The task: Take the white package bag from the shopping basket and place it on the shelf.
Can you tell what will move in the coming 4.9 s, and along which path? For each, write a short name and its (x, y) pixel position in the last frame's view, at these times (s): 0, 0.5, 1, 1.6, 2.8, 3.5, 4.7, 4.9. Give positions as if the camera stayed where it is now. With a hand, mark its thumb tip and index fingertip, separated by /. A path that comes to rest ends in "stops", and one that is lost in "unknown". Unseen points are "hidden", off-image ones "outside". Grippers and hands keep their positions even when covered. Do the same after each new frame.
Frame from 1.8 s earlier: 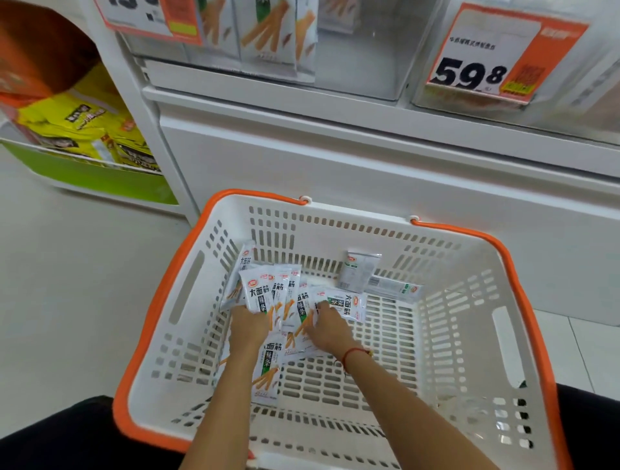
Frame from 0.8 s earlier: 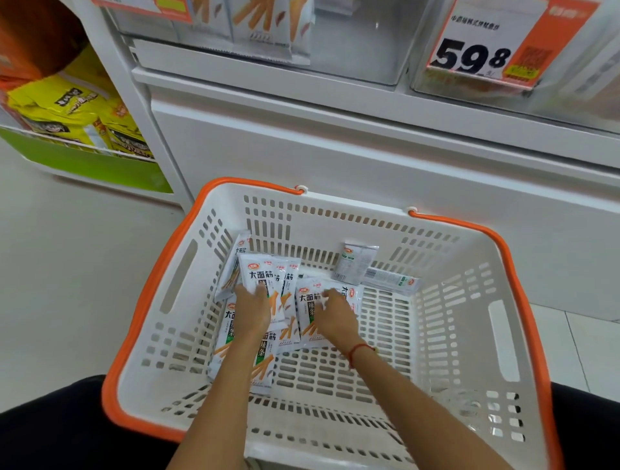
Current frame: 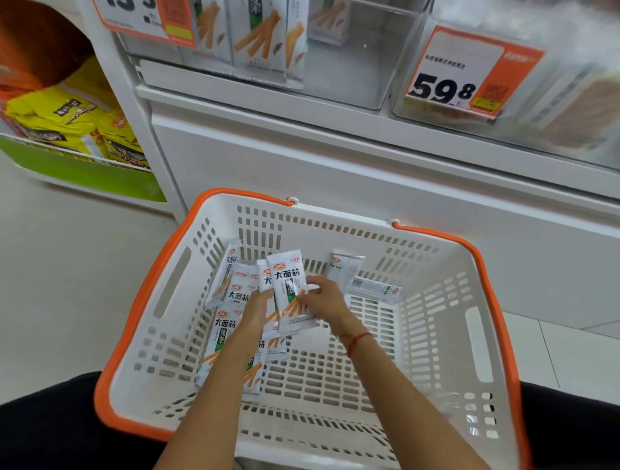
white snack packet: (290, 290) (275, 291) (266, 290) (267, 290) hidden hidden hidden hidden
white snack packet: hidden hidden (311, 304) (317, 315) (324, 307) (347, 145) outside outside
left hand: (277, 289)/(282, 294) (272, 290)/(281, 291) (263, 290)/(272, 288) (263, 287)/(265, 290) (319, 293)/(335, 308) (333, 111)/(360, 141) outside outside
right hand: (300, 296)/(299, 284) (309, 285)/(302, 285) (319, 315)/(341, 310) (330, 326)/(331, 310) (322, 282)/(321, 245) (365, 147)/(350, 132) outside outside

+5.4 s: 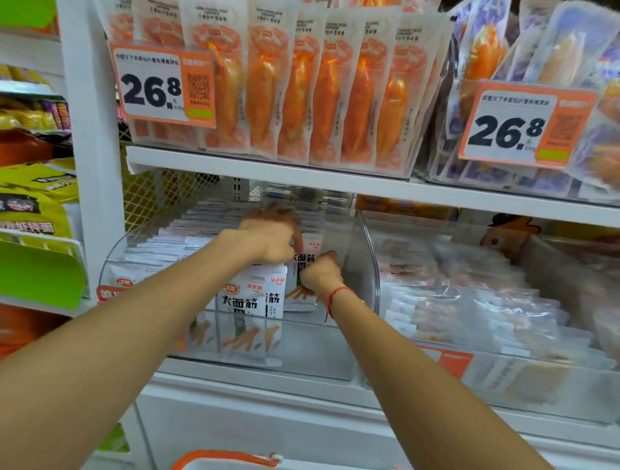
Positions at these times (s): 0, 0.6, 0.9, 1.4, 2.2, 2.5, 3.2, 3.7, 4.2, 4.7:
left hand: (293, 243)/(307, 245) (306, 245)/(307, 230) (296, 244)/(293, 232) (308, 248)/(299, 246) (319, 463)/outside outside outside outside outside outside
right hand: (303, 277)/(323, 262) (316, 304)/(303, 298) (313, 299)/(299, 289) (321, 307)/(304, 292) outside outside outside outside outside outside

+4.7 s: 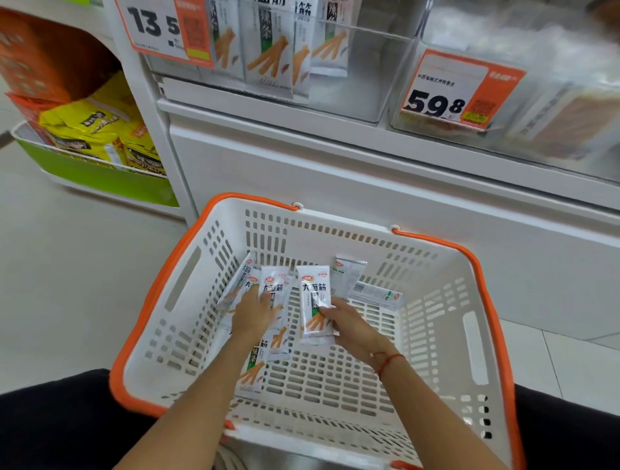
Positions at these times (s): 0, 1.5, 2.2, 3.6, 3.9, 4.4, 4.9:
white snack packet: (315, 303) (281, 306) hidden hidden hidden hidden hidden
white snack packet: (346, 275) (323, 286) (302, 308) (292, 317) (289, 314) hidden hidden
white snack packet: (376, 296) (376, 296) (376, 296) (340, 306) (312, 309) (304, 297) (330, 190)
left hand: (265, 292)/(267, 298) (280, 307)/(279, 300) (288, 297)/(310, 300) (288, 311)/(294, 311) (288, 307)/(302, 310) (302, 290)/(314, 289) (327, 194)/(327, 170)
right hand: (316, 308)/(313, 302) (320, 281)/(326, 292) (311, 305)/(316, 299) (346, 298)/(341, 289) (316, 301)/(326, 285) (308, 290)/(311, 285) (339, 200)/(337, 174)

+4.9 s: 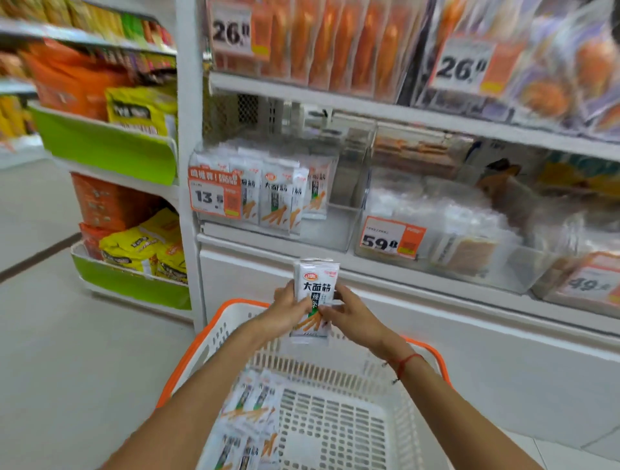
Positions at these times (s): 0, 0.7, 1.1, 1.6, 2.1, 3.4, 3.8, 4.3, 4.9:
white snack packet: (314, 298) (331, 152) (319, 172) (316, 190) (316, 198) (315, 208) stops
white snack packet: hidden hidden hidden hidden hidden (252, 468) (252, 468) (244, 451) (270, 450)
white snack packet: (221, 457) (221, 457) (221, 457) (221, 457) (221, 457) (221, 457) (221, 457) (225, 447) outside
left hand: (312, 301)/(312, 284) (341, 172)/(328, 136) (316, 181)/(308, 152) (302, 179)/(306, 149) (306, 179)/(311, 159) (268, 329)/(274, 321) (229, 418)/(238, 408) (227, 461)/(216, 452) (257, 456)/(242, 463)
right hand: (320, 306)/(319, 287) (345, 171)/(342, 136) (325, 185)/(335, 165) (322, 196)/(331, 187) (310, 204)/(336, 192) (324, 337)/(311, 334) (280, 444)/(269, 451) outside/(257, 467) (271, 466)/outside

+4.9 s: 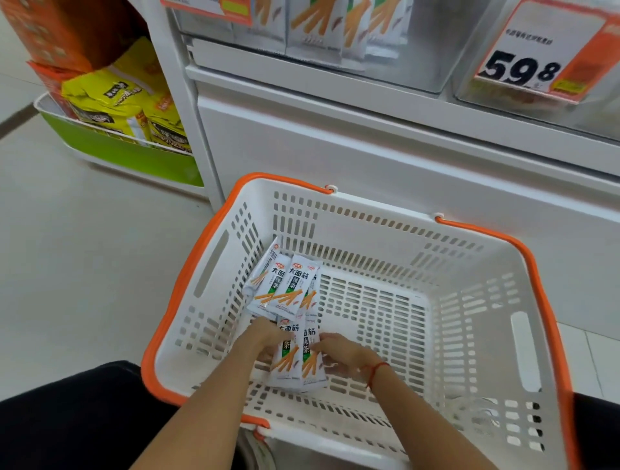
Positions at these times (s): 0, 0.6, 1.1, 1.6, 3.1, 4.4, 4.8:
white snack packet: (312, 353) (341, 316) (367, 309) (374, 303) hidden hidden hidden
white snack packet: (286, 354) (315, 311) hidden hidden hidden hidden hidden
white snack packet: (294, 287) (294, 287) (300, 289) (301, 290) outside outside (375, 18)
left hand: (292, 337)/(277, 341) (326, 295)/(322, 301) (292, 298)/(277, 274) (296, 281)/(286, 278) outside outside outside
right hand: (308, 348)/(305, 352) (332, 310)/(327, 306) (365, 314)/(357, 311) (368, 310)/(366, 294) outside outside (392, 8)/outside

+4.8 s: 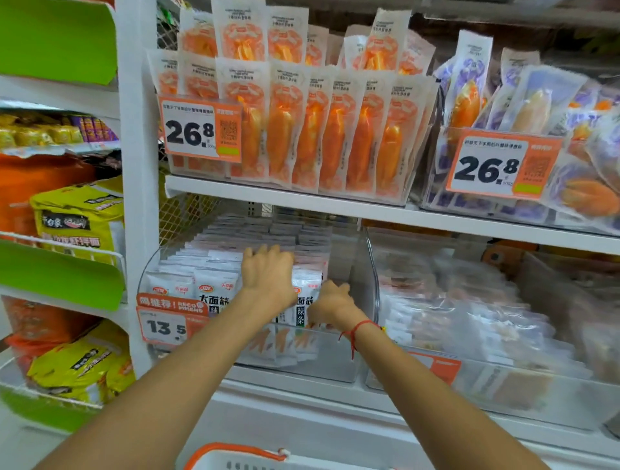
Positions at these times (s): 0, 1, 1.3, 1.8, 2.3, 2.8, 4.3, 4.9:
white snack packet: hidden hidden outside outside outside outside outside (309, 434)
left hand: (292, 291)/(290, 255) (278, 307)/(284, 280) (264, 452)/(269, 434) outside outside outside outside (296, 413)/(300, 388)
right hand: (312, 314)/(327, 290) (344, 330)/(329, 314) outside outside outside outside outside (329, 437)/(290, 451)

